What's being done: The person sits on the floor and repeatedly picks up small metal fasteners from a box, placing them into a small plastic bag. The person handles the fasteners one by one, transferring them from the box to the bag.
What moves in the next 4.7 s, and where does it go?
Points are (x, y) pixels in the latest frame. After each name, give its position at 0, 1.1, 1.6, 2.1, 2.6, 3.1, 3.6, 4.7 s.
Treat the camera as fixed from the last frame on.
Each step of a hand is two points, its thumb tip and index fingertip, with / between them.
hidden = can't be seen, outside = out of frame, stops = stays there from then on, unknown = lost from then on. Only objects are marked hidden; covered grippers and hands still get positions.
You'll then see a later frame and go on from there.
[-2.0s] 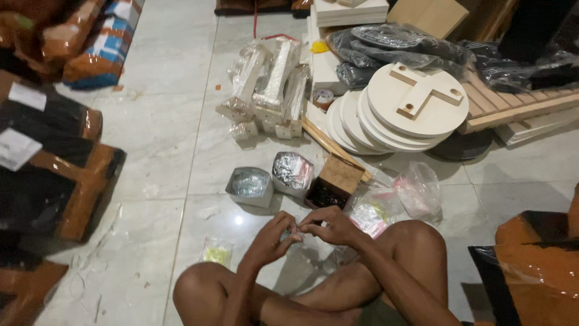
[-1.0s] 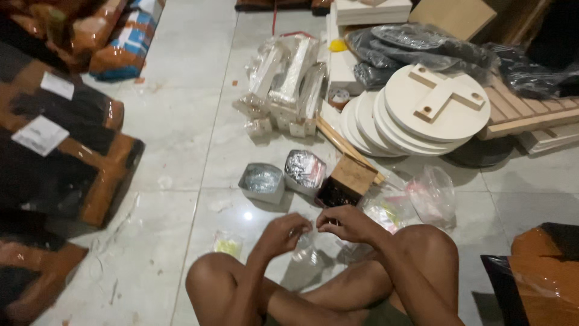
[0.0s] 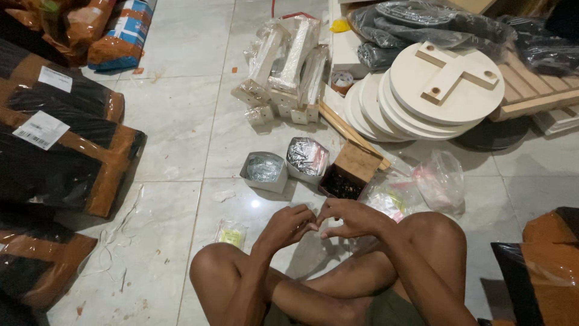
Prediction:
small clear zip bag: (318, 229) (315, 211) (305, 206) (301, 205) (300, 205) (306, 206) (308, 206) (293, 202)
bunch of black screws: hidden hidden hidden hidden hidden (323, 180) (314, 199) (290, 200)
left hand: (318, 227)/(312, 223) (316, 220)/(316, 202) (315, 203)/(308, 200) (314, 202)/(305, 196) (315, 203)/(305, 197) (319, 203)/(309, 197) (319, 205)/(311, 198) (304, 195)/(295, 191)
right hand: (317, 236)/(318, 226) (318, 223)/(312, 212) (345, 184)/(343, 178) (336, 193)/(340, 189) (336, 194)/(339, 191) (327, 181)/(323, 175) (320, 198)/(317, 193) (300, 222)/(309, 227)

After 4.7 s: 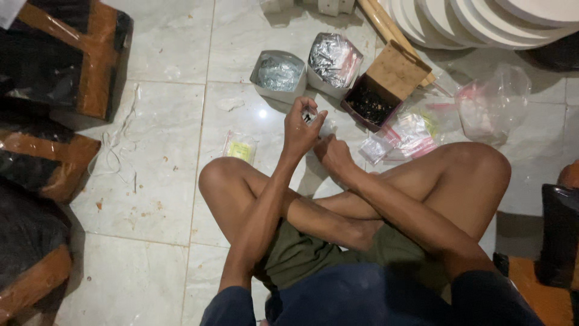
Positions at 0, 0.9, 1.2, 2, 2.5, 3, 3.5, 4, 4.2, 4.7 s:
small clear zip bag: (310, 119) (323, 125) (325, 126) (306, 115) (307, 116) (308, 116) (313, 120) (320, 124) (310, 126) (312, 120)
bunch of black screws: (308, 117) (320, 123) (324, 125) (305, 115) (306, 115) (307, 116) (310, 118) (310, 126) (309, 130) (316, 134)
left hand: (325, 112)/(314, 106) (328, 123)/(327, 111) (334, 128)/(332, 115) (313, 117)/(311, 106) (314, 117)/(312, 106) (313, 117)/(311, 105) (318, 121)/(317, 107) (317, 122)/(326, 108) (305, 122)/(304, 96) (305, 131)/(311, 88)
right hand: (314, 140)/(322, 147) (341, 118)/(338, 113) (339, 114)/(334, 109) (316, 142)/(323, 146) (326, 141)/(325, 135) (323, 141)/(320, 140) (337, 121)/(334, 119) (336, 108)/(338, 107) (321, 137)/(322, 136) (319, 111)/(316, 103)

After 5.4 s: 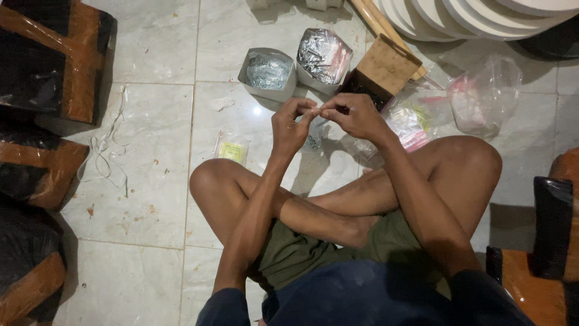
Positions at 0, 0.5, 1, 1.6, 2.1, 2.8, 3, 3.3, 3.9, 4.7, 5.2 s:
small clear zip bag: hidden hidden hidden hidden (387, 125) (340, 119) (337, 134) (324, 140) (320, 131) (320, 143) (323, 149)
left hand: (320, 109)/(314, 103) (295, 100)/(289, 86) (340, 107)/(327, 67) (312, 99)/(302, 70) (319, 118)/(318, 100) (319, 114)/(327, 116) (329, 126)/(326, 136) (320, 128)/(315, 136) (321, 137)/(315, 131) (320, 145)/(323, 142) (319, 147)/(315, 145)
right hand: (320, 111)/(320, 107) (359, 75)/(367, 63) (360, 152)/(375, 131) (373, 142)/(378, 136) (397, 119)/(399, 116) (362, 114)/(358, 111) (371, 121)/(363, 120) (382, 124)/(390, 120) (319, 141)/(319, 131) (316, 144)/(327, 143) (325, 157)/(337, 149)

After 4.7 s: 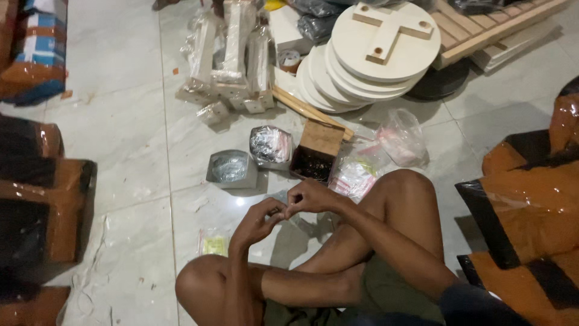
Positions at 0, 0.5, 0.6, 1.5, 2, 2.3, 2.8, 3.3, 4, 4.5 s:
small clear zip bag: (285, 213) (292, 217) (292, 213) (267, 197) (257, 203) (264, 193) (263, 203) (258, 196) (271, 196) (278, 196)
left hand: (286, 214)/(288, 211) (287, 217)/(284, 216) (286, 216)/(286, 215) (270, 202)/(269, 188) (263, 206)/(255, 189) (277, 187)/(265, 184) (273, 195)/(265, 195) (269, 190)/(262, 191) (279, 193)/(271, 186) (283, 196)/(278, 188)
right hand: (282, 215)/(292, 211) (295, 224)/(303, 214) (297, 219)/(300, 211) (282, 207)/(267, 205) (287, 167)/(287, 174) (289, 173)/(282, 161) (312, 175)/(311, 172) (313, 168)/(307, 174) (280, 191)/(282, 191) (285, 196)/(285, 194)

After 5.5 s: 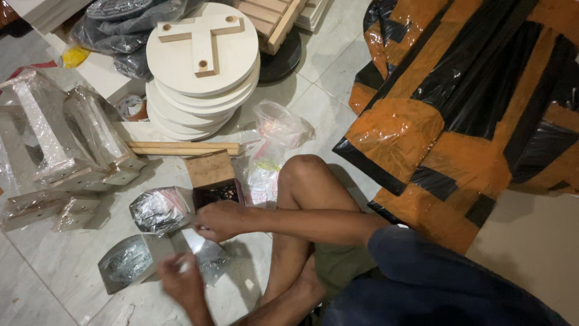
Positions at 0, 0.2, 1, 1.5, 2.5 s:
small clear zip bag: (184, 266) (155, 287) (172, 280) (177, 273) (198, 256)
left hand: (188, 255)/(179, 255) (166, 270)/(152, 279) (181, 264)/(168, 270) (184, 261)/(174, 264) (210, 249)/(198, 250)
right hand: (201, 231)/(202, 233) (225, 259)/(224, 258) (211, 274)/(220, 270) (215, 273)/(224, 269) (196, 260)/(196, 256)

